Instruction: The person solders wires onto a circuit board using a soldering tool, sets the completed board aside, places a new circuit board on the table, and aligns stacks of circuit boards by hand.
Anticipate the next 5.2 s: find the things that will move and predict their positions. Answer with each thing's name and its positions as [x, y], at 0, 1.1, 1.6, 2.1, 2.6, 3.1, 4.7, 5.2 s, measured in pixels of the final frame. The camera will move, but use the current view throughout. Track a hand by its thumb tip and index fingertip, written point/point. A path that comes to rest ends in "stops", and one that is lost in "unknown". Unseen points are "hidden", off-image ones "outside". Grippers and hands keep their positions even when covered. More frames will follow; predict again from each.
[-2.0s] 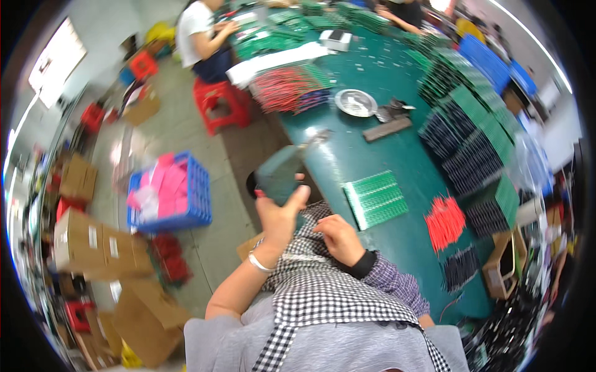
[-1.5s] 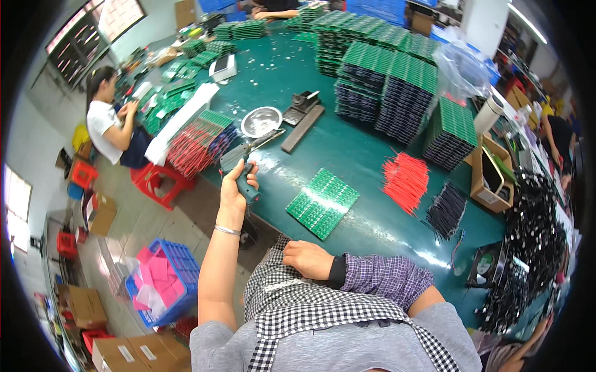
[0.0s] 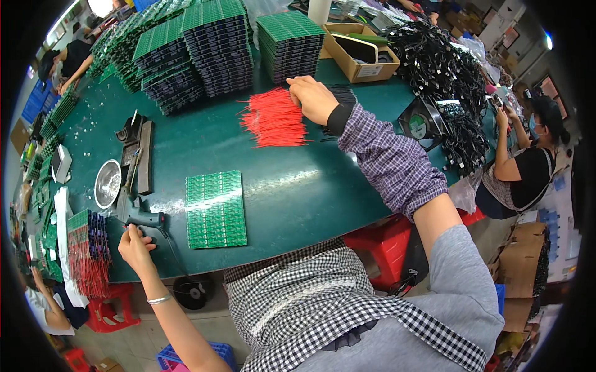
left hand: [132, 223]/[138, 227] [136, 245]/[135, 238] stops
right hand: [299, 99]/[298, 100] [289, 92]/[286, 92] [291, 92]/[288, 92] [293, 90]/[288, 87] [294, 86]/[286, 80] [295, 83]/[287, 75] [233, 112]/[227, 108] [229, 108]/[222, 104]

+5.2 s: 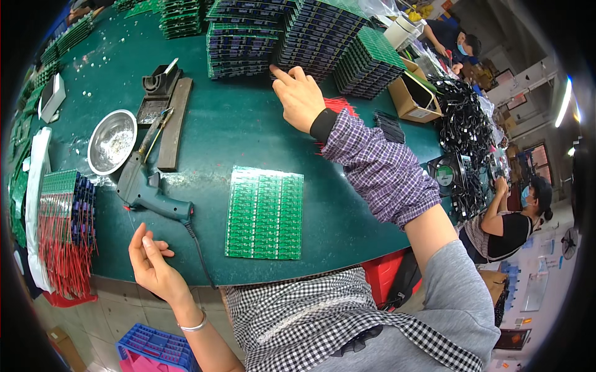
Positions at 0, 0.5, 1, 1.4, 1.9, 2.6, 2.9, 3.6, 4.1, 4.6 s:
right hand: [285, 98]/[279, 90] [281, 96]/[279, 88] [284, 95]/[275, 78] [282, 94]/[276, 80] [287, 85]/[278, 73] [285, 83]/[278, 66] [285, 77]/[280, 63] [289, 68]/[283, 55] [291, 61]/[286, 40] [296, 52]/[293, 42]

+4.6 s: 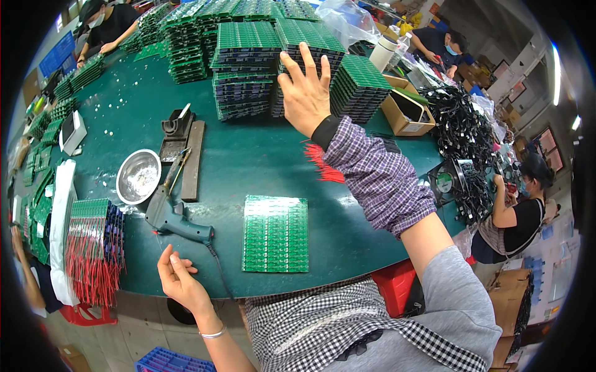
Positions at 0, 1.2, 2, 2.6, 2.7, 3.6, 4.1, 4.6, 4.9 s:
left hand: [170, 255]/[171, 246] [176, 257]/[176, 245] [220, 125]/[217, 115] [240, 98]/[228, 76] [241, 98]/[229, 78] [241, 75]/[228, 72] [270, 148]/[255, 124] [204, 263]/[200, 251] [202, 264]/[199, 253]
right hand: [289, 91]/[285, 83] [246, 134]/[237, 132] [238, 41]/[237, 24] [244, 61]/[231, 36] [241, 64]/[223, 37] [244, 60]/[227, 61] [225, 75]/[214, 74] [240, 139]/[235, 136] [240, 139]/[234, 135]

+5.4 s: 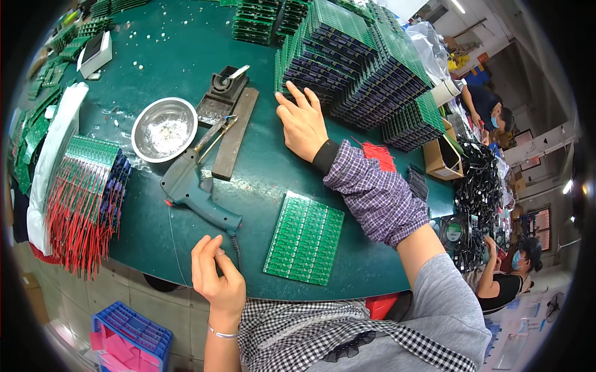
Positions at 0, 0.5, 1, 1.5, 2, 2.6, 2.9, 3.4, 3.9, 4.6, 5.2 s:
left hand: [216, 252]/[217, 239] [216, 251]/[217, 239] [214, 249]/[216, 237] [215, 250]/[217, 239] [213, 249]/[215, 237] [214, 250]/[215, 238] [214, 250]/[216, 238] [218, 251]/[220, 240] [222, 251]/[221, 239] [216, 249]/[216, 238] [101, 177]/[93, 147]
right hand: [287, 120]/[282, 112] [285, 118]/[278, 105] [285, 112]/[280, 99] [286, 105]/[282, 93] [286, 99]/[280, 85] [293, 81]/[290, 70] [292, 80]/[291, 65] [294, 72]/[300, 57] [293, 67]/[298, 51] [330, 179]/[328, 164] [368, 220]/[368, 214]

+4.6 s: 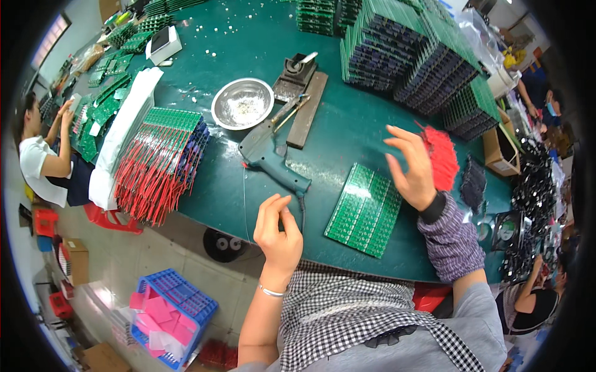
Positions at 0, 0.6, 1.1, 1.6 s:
left hand: [282, 211]/[285, 200] [180, 141]/[175, 115] [170, 141]/[187, 121] [169, 137]/[177, 122]
right hand: [394, 156]/[391, 141] [426, 201]/[427, 194] stops

